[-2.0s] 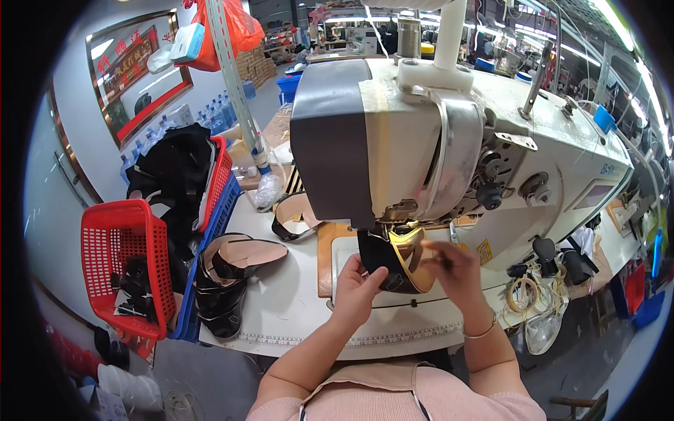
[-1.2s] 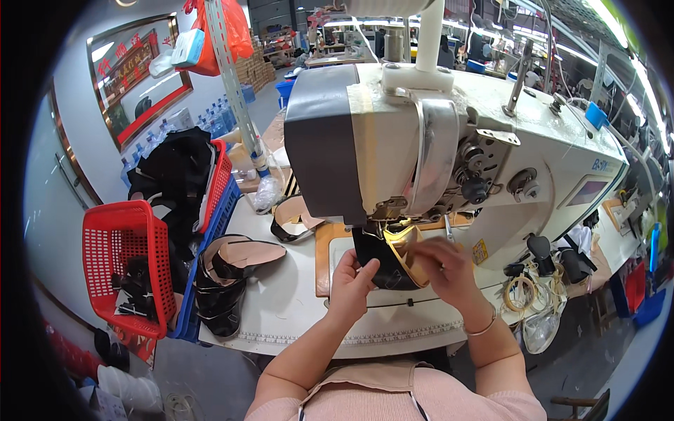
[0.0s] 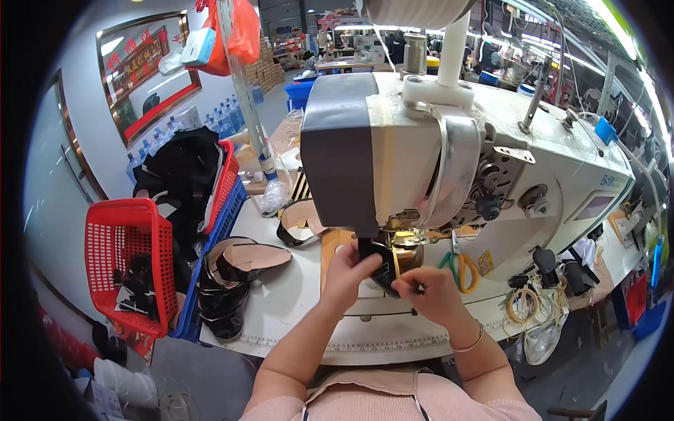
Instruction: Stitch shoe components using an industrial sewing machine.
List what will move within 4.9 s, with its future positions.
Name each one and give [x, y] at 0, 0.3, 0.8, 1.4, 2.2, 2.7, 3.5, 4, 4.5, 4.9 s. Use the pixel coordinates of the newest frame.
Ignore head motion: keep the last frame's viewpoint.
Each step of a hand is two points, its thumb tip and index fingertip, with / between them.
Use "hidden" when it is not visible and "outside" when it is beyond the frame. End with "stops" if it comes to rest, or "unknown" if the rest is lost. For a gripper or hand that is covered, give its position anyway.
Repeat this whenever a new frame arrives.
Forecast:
black patent shoe upper with beige lining: [388, 263] [386, 263] [382, 261] [388, 259] [315, 205] [301, 221] stops
black patent shoe upper with beige lining: [246, 260] [246, 260] [246, 260] [246, 260] [246, 260] [241, 245] [397, 266] [390, 263] stops
small dark metal hand tool: [418, 288] [416, 286] [414, 276] [469, 243] [437, 303] [420, 330] hidden hidden hidden hidden
left hand: [378, 259]/[374, 248] [383, 271]/[376, 257] [379, 255]/[374, 241] [377, 260]/[377, 258] [293, 228]/[298, 227] [253, 265]/[249, 263] [379, 246]/[384, 246] [375, 240]/[375, 232] stops
right hand: [396, 284]/[403, 281] [397, 281]/[403, 279] [394, 270]/[397, 270] [446, 235]/[448, 233] [436, 329]/[433, 323] [412, 325]/[409, 321] [434, 221]/[434, 215] [396, 242]/[400, 238] [411, 253]/[410, 241] [410, 257]/[401, 240]

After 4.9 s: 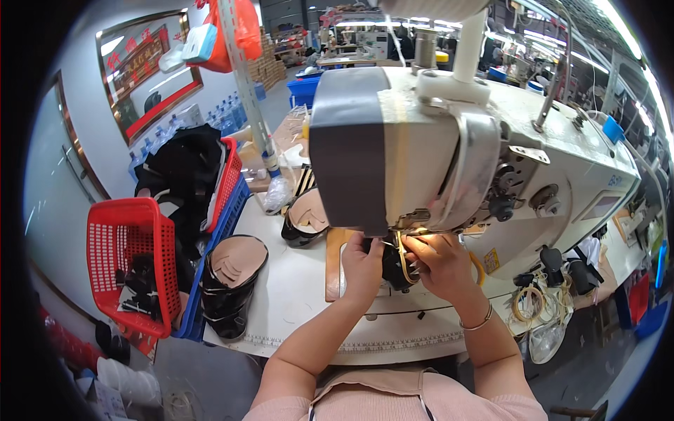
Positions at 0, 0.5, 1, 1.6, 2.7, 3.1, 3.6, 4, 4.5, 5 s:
black patent shoe upper with beige lining: [398, 263] [394, 263] [398, 264] [393, 262] [397, 262] [405, 277] stops
small dark metal hand tool: hidden hidden [431, 296] [418, 296] [423, 280] [422, 281] [421, 283] [418, 283] [432, 274] [453, 261]
left hand: [378, 235]/[378, 229] [379, 228]/[380, 223] [397, 284]/[385, 265] [392, 270]/[382, 253] [380, 247]/[376, 241] [388, 273]/[388, 266] [387, 265]/[386, 259] [386, 254]/[384, 247] stops
right hand: [417, 256]/[408, 239] [422, 254]/[415, 240] [411, 286]/[420, 279] [401, 287]/[408, 284] [402, 275]/[401, 270] [403, 276]/[402, 275] [402, 278]/[405, 271] [404, 275]/[407, 269] [419, 258]/[421, 248] [437, 244]/[450, 234]

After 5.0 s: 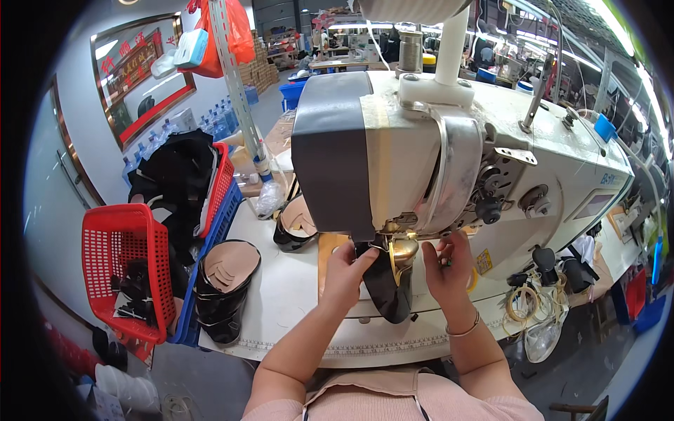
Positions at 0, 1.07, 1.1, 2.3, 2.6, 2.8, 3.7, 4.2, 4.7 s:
black patent shoe upper with beige lining: [390, 280] [398, 287] [398, 287] [395, 277] [389, 278] [383, 277] [372, 271] [379, 271] [393, 271]
small dark metal hand tool: [444, 262] hidden hidden [426, 267] [418, 274] [411, 279] hidden hidden hidden
left hand: [377, 255]/[375, 248] [391, 277]/[389, 270] [391, 276]/[389, 269] [387, 259]/[376, 245] [384, 254]/[379, 240] [382, 251]/[379, 234] [372, 276]/[369, 262] [358, 245]/[346, 222] [377, 268]/[387, 256]
right hand: [428, 246]/[441, 236] [416, 273]/[420, 272] [416, 272]/[420, 270] [409, 259]/[409, 243] [405, 263]/[405, 248] [405, 265]/[404, 251] [395, 271]/[402, 254] [422, 266]/[417, 251] [427, 267]/[415, 246]

